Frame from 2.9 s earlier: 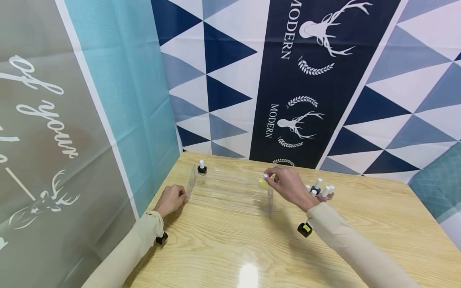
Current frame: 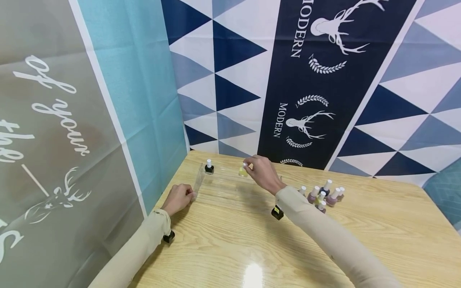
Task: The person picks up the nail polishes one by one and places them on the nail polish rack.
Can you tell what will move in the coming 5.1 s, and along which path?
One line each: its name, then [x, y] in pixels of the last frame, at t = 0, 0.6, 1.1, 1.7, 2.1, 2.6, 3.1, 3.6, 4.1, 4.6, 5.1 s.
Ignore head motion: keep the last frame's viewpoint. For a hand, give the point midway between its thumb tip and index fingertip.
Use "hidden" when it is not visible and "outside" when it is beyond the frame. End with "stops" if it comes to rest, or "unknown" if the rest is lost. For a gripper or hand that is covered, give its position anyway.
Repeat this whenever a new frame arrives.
right hand: [251, 166] [248, 166] [246, 167] [246, 165] [254, 165] [273, 168] [288, 173] [308, 182] [325, 194] [332, 202] [332, 204]

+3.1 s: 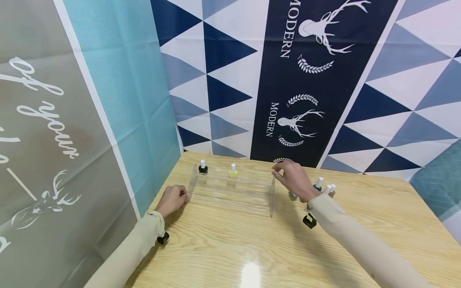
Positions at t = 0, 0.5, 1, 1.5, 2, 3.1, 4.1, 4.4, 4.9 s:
right hand: [280, 172] [299, 180] [317, 191] [323, 198] [323, 200] [323, 202] [325, 199] stops

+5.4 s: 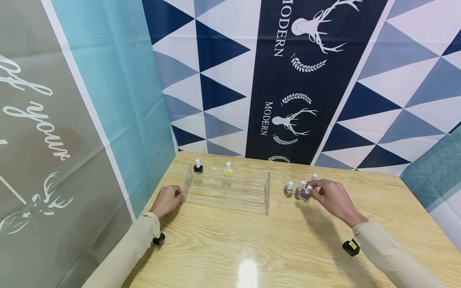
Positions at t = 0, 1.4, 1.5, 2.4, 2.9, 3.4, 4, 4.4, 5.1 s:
dark purple square nail polish bottle: [305, 194] [297, 186] [296, 185] [288, 181] [283, 179] [278, 176] [271, 173] [266, 171] [261, 172]
right hand: [317, 189] [307, 182] [307, 181] [298, 177] [293, 174] [288, 171] [280, 168] [275, 167] [270, 167]

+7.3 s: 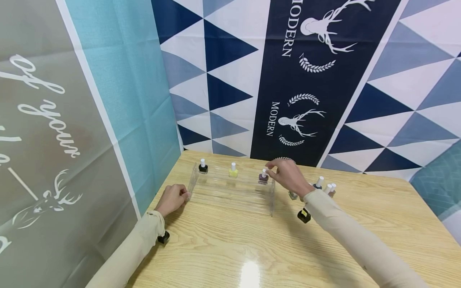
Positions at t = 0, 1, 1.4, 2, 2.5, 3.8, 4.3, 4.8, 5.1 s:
right hand: [274, 170] [308, 179] [326, 183] [337, 185] [337, 187] [339, 186] [340, 184] stops

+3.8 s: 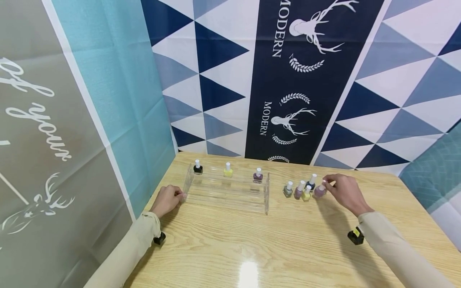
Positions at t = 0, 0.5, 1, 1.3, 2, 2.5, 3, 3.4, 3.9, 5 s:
mauve round nail polish bottle: [321, 190] [321, 188] [321, 187] [320, 186] [316, 183] [311, 182] [306, 182] [301, 182] [296, 181] [284, 181]
right hand: [331, 183] [332, 180] [332, 179] [331, 178] [328, 175] [323, 175] [317, 175] [313, 175] [307, 174] [295, 173]

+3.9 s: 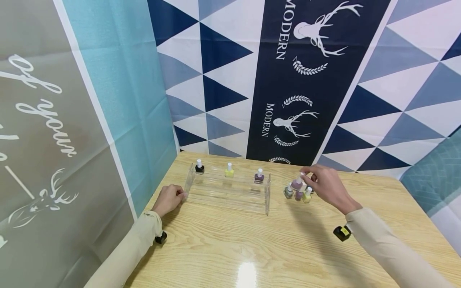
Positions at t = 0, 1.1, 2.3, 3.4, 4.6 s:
mauve round nail polish bottle: [297, 182] [286, 182] [270, 182] [254, 179] [237, 178]
right hand: [308, 176] [296, 174] [280, 174] [263, 171] [245, 171]

